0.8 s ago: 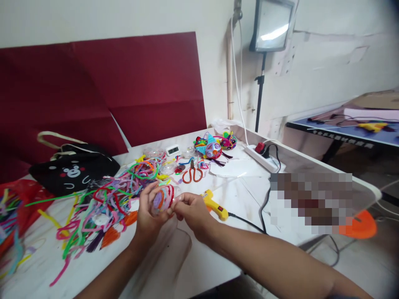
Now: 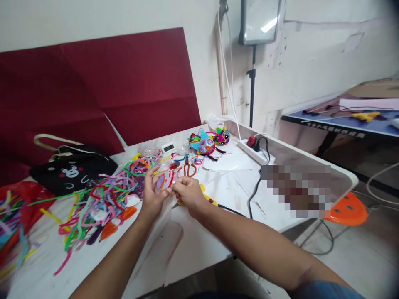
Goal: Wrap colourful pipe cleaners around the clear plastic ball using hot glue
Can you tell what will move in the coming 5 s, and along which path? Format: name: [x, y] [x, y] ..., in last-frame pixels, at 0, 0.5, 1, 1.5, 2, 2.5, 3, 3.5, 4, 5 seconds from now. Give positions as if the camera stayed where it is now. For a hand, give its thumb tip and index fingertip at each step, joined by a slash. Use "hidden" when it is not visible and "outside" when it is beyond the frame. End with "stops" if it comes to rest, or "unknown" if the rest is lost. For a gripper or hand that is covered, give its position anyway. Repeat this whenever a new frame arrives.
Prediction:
clear plastic ball wrapped with pipe cleaners: [164, 181] [164, 183] [164, 184] [165, 181] [167, 176] [165, 178] [166, 179] [161, 176] stops
yellow hot glue gun: [207, 197] [207, 197] [207, 197] [207, 197] [207, 197] [207, 197] [207, 197] [207, 197] [197, 196] [192, 169]
left hand: [174, 187]/[161, 167] [174, 189]/[159, 171] [173, 189]/[161, 172] [169, 188]/[163, 173] [168, 183]/[161, 171] [159, 177]/[165, 179] [161, 182]/[159, 171] [155, 179]/[150, 169] [154, 177]/[147, 168] [156, 178]/[148, 173]
right hand: [171, 188]/[174, 187] [172, 189]/[175, 190] [170, 189]/[172, 190] [172, 182]/[172, 184] [169, 179]/[176, 183] [166, 183]/[174, 185] [169, 179]/[174, 181] [177, 174]/[176, 175] [206, 205]/[210, 199] [194, 176]/[201, 172]

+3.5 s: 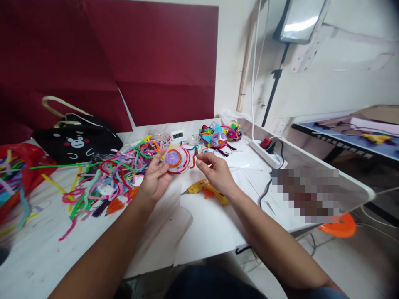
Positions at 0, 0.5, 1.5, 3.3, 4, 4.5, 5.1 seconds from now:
clear plastic ball wrapped with pipe cleaners: [176, 159] [173, 157] [172, 158] [195, 165] stops
yellow hot glue gun: [206, 188] [206, 186] [201, 160] hidden [206, 159] stops
left hand: [171, 161]/[165, 151] [169, 160]/[162, 150] [169, 161]/[162, 155] [180, 165]/[184, 156] [184, 166]/[184, 159] [189, 170]/[186, 157] [189, 170]/[184, 157]
right hand: [195, 161]/[194, 161] [215, 196]/[219, 191] [204, 167]/[210, 164] [196, 166]/[197, 166] [193, 166]/[197, 169] [195, 166]/[199, 169] [196, 163]/[198, 170]

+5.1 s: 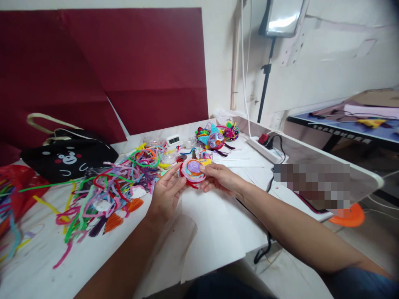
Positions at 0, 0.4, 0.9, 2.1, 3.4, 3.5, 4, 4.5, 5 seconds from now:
clear plastic ball wrapped with pipe cleaners: [193, 170] [192, 170] [193, 170] [189, 168] [184, 169] [184, 170] [190, 168] [189, 173] [184, 173]
left hand: [188, 176]/[181, 163] [187, 174]/[181, 163] [188, 174]/[180, 162] [190, 174]/[185, 172] [177, 172]/[167, 161] [178, 172]/[168, 161] [187, 173]/[182, 163] [193, 185]/[182, 171] [188, 182]/[183, 165]
right hand: [194, 168]/[198, 175] [186, 192]/[193, 166] [189, 186]/[192, 170] [186, 183]/[191, 171] [184, 181]/[187, 161] [177, 184]/[183, 161] [185, 181]/[189, 162] [191, 187]/[189, 162] [196, 173]/[200, 165]

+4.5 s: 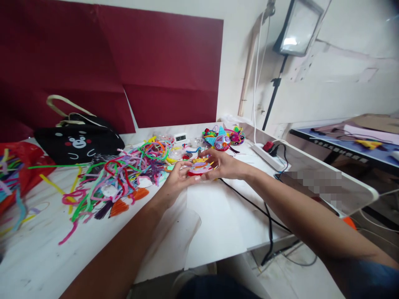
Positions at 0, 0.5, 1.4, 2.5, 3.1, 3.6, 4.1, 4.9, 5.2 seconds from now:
clear plastic ball wrapped with pipe cleaners: [199, 168] [194, 168] [178, 159] [183, 165] stops
yellow hot glue gun: [209, 164] [209, 164] [208, 160] [223, 155] [220, 159] [221, 159] [221, 161] stops
left hand: [203, 178]/[192, 165] [198, 175]/[192, 160] [183, 165]/[171, 155] [191, 170]/[176, 156] stops
right hand: [200, 181]/[198, 158] [204, 169]/[207, 163] [210, 166]/[215, 169] [220, 170]/[218, 175] [218, 171]/[217, 179] [217, 174]/[218, 180] [217, 176]/[221, 181] [217, 180]/[221, 181] [217, 179]/[222, 180]

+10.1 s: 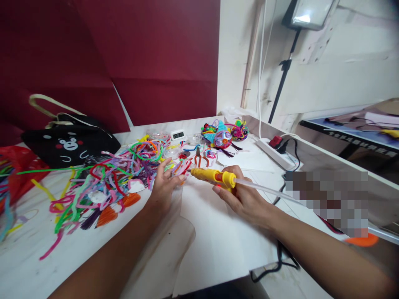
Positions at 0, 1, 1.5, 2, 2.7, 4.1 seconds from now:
clear plastic ball wrapped with pipe cleaners: [180, 168] [182, 168] [183, 169] [184, 171] [185, 172] [170, 165]
yellow hot glue gun: [213, 176] [214, 175] [213, 175] [213, 176] [214, 178] [215, 190]
left hand: [185, 174]/[172, 159] [187, 174]/[174, 160] [187, 175]/[177, 162] [187, 175]/[179, 164] [187, 176]/[181, 165] [176, 171]/[166, 156]
right hand: [213, 187]/[220, 185] [214, 184]/[219, 185] [215, 185]/[221, 187] [215, 186]/[220, 182] [214, 188]/[219, 185] [217, 177]/[228, 182]

